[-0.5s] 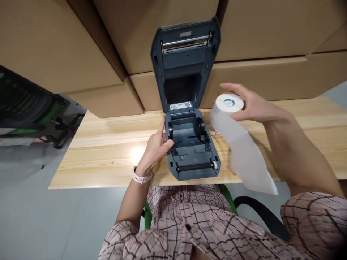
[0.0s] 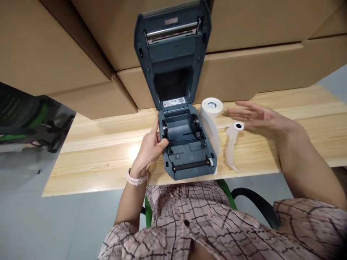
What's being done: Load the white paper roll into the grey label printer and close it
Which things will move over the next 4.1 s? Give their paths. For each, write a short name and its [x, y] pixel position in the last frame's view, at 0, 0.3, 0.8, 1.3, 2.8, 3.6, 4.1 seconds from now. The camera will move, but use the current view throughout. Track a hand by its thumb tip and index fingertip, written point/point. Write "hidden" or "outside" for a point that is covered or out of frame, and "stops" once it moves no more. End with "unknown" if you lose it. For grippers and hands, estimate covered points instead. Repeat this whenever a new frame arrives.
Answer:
grey label printer: [178, 110] [178, 110] [178, 111] [178, 111] hidden [187, 142] [187, 142]
small white paper roll: [236, 130] [237, 130] [180, 143] [179, 143] [184, 141] stops
left hand: [164, 141]/[157, 115] [164, 141]/[158, 114] [165, 141]/[160, 115] [165, 141]/[158, 116] [200, 195]/[204, 175] [177, 169]/[184, 148] [199, 191]/[197, 184]
right hand: [242, 124]/[232, 104] [237, 133]/[229, 130] [176, 148]/[169, 141] [184, 158]/[182, 158] unknown

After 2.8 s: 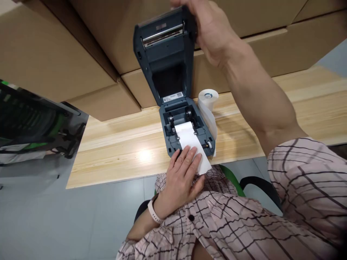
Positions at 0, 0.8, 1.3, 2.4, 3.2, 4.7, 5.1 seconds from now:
grey label printer: hidden [186, 127] [187, 128] [183, 120] [175, 106] [176, 102] [175, 102]
large white paper roll: [207, 101] [207, 101] [207, 101] [207, 101] hidden [208, 102] [213, 84]
left hand: [202, 175]/[204, 155] [179, 151]/[183, 132] [202, 174]/[199, 164] [161, 132]/[155, 122] [175, 127]/[164, 113] [170, 128]/[158, 111] [170, 129]/[158, 111]

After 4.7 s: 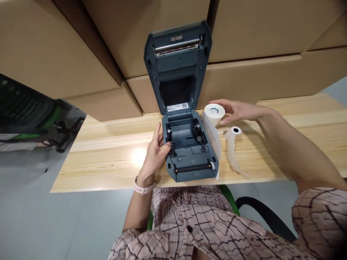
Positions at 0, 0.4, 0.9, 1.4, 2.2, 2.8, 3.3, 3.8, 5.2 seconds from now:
grey label printer: [181, 114] [180, 114] [178, 114] [180, 115] [181, 117] [180, 114] [187, 139] [186, 139] [189, 142]
large white paper roll: [213, 117] [225, 103] [184, 136] [185, 136] [184, 133] stops
left hand: [171, 141]/[161, 120] [171, 141]/[160, 120] [170, 142]/[159, 120] [169, 141]/[158, 120] [184, 163]/[191, 142] [194, 196]/[210, 187] [170, 178]/[156, 158] [179, 166]/[159, 143] [173, 181]/[162, 157]
right hand: [221, 125]/[210, 106] [227, 117]/[202, 106] [186, 148]/[181, 136] [179, 147]/[182, 136] [188, 175]/[178, 164] outside/[185, 11] [214, 167]/[195, 155] [214, 170]/[192, 157] [224, 167]/[214, 143]

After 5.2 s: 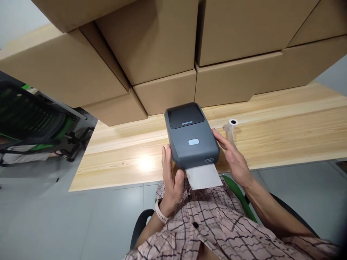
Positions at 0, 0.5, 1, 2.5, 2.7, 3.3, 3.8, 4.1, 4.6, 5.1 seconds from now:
grey label printer: [191, 136] [185, 119] [183, 114] hidden [183, 115] [182, 114] [182, 115] [182, 114] [181, 114] [192, 127]
small white paper roll: [231, 126] [231, 126] [231, 126] [231, 126] [248, 129] [187, 137] stops
left hand: [179, 170]/[168, 150] [162, 123]/[155, 111] [176, 136]/[168, 121] unknown
right hand: [223, 153]/[213, 134] [203, 84]/[203, 49] [178, 95]/[176, 71] [234, 128]/[224, 116] [244, 133]/[227, 130] [184, 142]/[174, 130] [194, 158]/[186, 152] [194, 156]/[187, 153] [212, 95]/[207, 87] [226, 82]/[188, 94]

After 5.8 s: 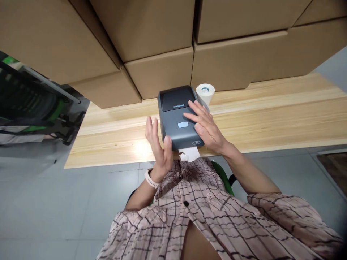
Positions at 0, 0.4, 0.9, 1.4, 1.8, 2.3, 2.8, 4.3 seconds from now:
grey label printer: [180, 118] [180, 120] [179, 117] [179, 109] [175, 94] [176, 95] [176, 96] [174, 94]
large white paper roll: [204, 95] [204, 95] [204, 95] [204, 95] [204, 95] [204, 95] [204, 95] [180, 115]
small white paper roll: [180, 119] [180, 119] [180, 119] [180, 119] [180, 119] [180, 119] [231, 106] [219, 114]
left hand: [171, 143]/[159, 125] [184, 151]/[186, 151] [160, 151]/[155, 141] [164, 113]/[161, 103] [170, 115]/[162, 102] [170, 116]/[159, 100] [165, 117]/[153, 98] [165, 120]/[153, 97]
right hand: [196, 125]/[180, 114] [194, 125]/[182, 114] [187, 134]/[180, 128] [198, 75]/[183, 25] outside [173, 120]/[174, 120] [233, 110]/[228, 96] [177, 123]/[177, 114]

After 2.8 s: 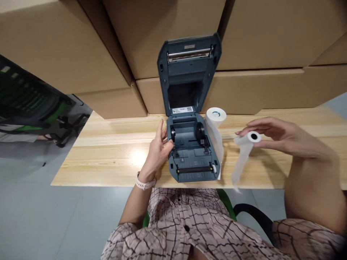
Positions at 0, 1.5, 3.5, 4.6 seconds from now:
grey label printer: [186, 118] [185, 116] [197, 144] [193, 146]
large white paper roll: [215, 120] [188, 137] stops
small white paper roll: [248, 139] [231, 142] stops
left hand: [173, 140]/[161, 117] [173, 143]/[162, 117] [189, 209]/[200, 206] [192, 192]/[189, 201]
right hand: [250, 144]/[244, 128] [185, 148]/[185, 136] [260, 127]/[207, 107] [215, 169]/[202, 163]

